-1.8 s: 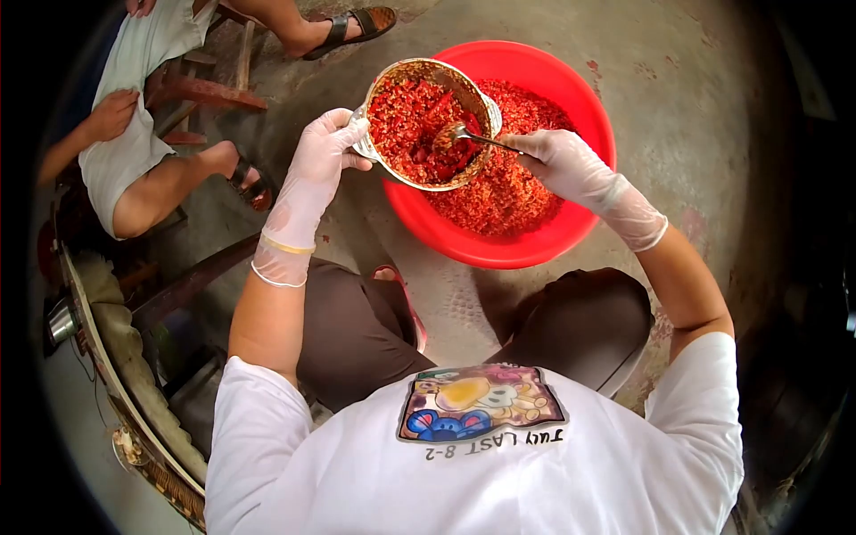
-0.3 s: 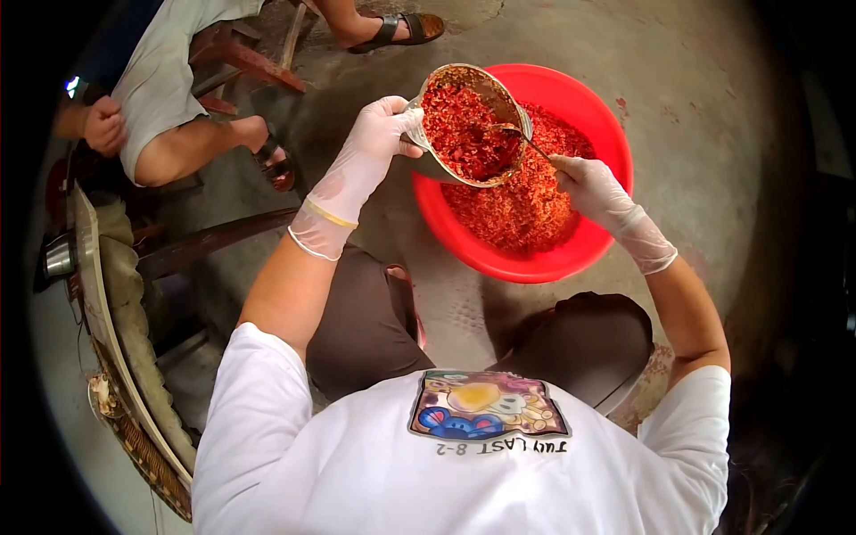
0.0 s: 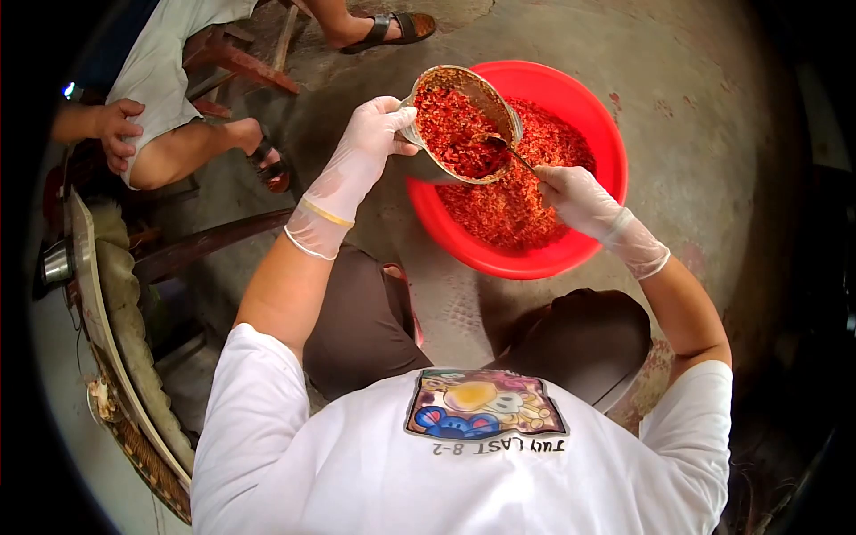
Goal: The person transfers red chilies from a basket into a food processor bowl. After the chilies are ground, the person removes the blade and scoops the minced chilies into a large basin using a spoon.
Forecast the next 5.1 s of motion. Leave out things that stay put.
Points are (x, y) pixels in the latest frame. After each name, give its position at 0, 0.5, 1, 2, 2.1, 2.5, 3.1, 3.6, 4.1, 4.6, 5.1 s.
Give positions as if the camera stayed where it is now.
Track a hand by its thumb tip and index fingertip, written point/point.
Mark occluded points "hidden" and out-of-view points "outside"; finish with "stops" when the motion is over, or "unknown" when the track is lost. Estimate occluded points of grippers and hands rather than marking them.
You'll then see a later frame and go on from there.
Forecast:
metal food processor bowl: (459, 126) (462, 129) (469, 124) (465, 123) (462, 122) (463, 121) (466, 122) (467, 124) stops
metal spoon: (519, 156) (523, 179) (532, 173) (590, 166) (592, 164) (568, 142) (575, 141) (557, 106) (520, 150) (512, 154) (503, 155)
right hand: (552, 190)/(543, 187) (543, 193)/(531, 196) (546, 178)/(533, 188) (599, 166)/(584, 173) (601, 167)/(588, 174) (573, 150)/(569, 157) (578, 149)/(578, 142) (571, 139)/(567, 127) (548, 177)/(537, 163) (542, 176)/(528, 161) (537, 174)/(525, 159)

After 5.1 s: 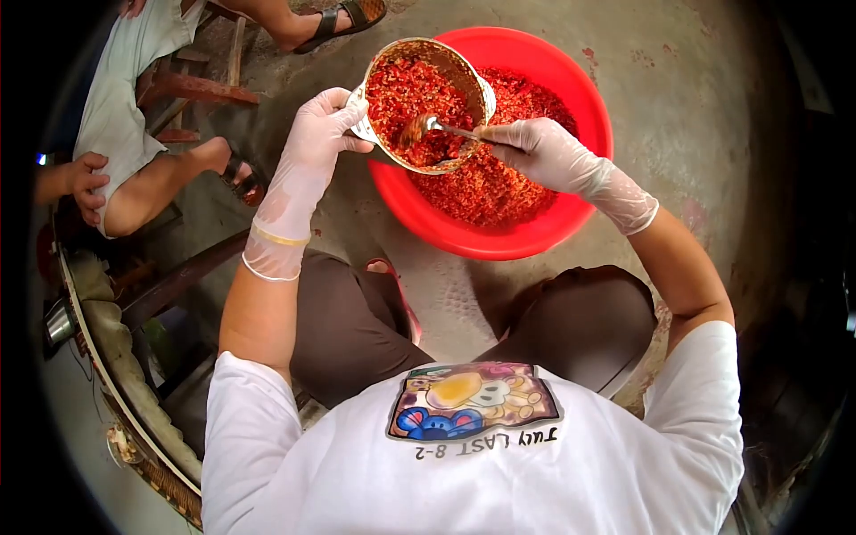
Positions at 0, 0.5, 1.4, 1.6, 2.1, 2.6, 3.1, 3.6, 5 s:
metal spoon: (463, 132) (467, 131) (482, 130) (482, 139) (485, 154) (501, 151) (535, 116) (537, 88) (460, 133)
left hand: (362, 102)/(365, 101) (363, 103)/(369, 103) (357, 100)/(362, 102) (357, 99)/(360, 103) (354, 101)/(358, 104) (356, 106)/(360, 108) (355, 105)/(358, 109) (355, 107)/(356, 108) (356, 119)/(360, 121)
right hand: (505, 148)/(489, 133) (501, 146)/(483, 131) (513, 156)/(503, 144) (512, 161)/(501, 152) (515, 164)/(501, 172) (522, 152)/(503, 165) (556, 120)/(535, 128) (543, 99)/(539, 106) (501, 149)/(485, 134)

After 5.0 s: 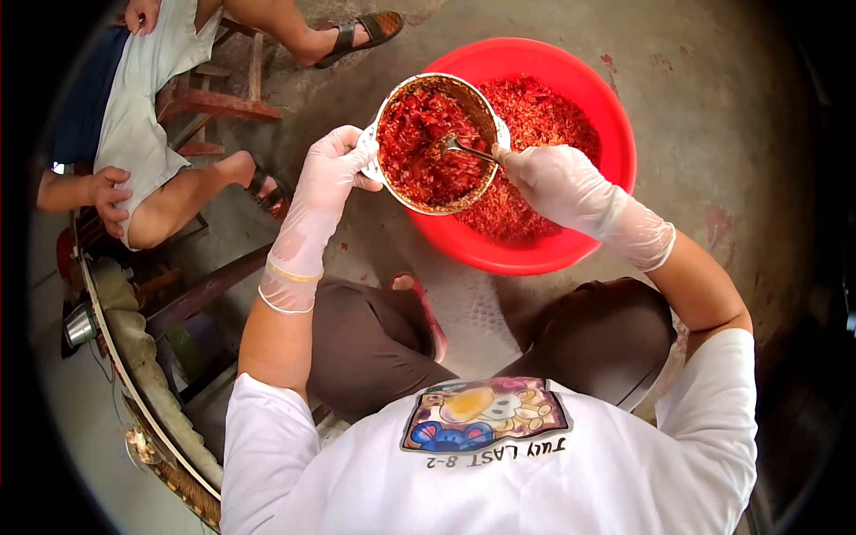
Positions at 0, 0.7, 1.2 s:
metal spoon: (479, 154) (473, 155) (450, 128)
right hand: (520, 170)/(504, 155) (515, 174)/(503, 162) (483, 145)/(477, 139)

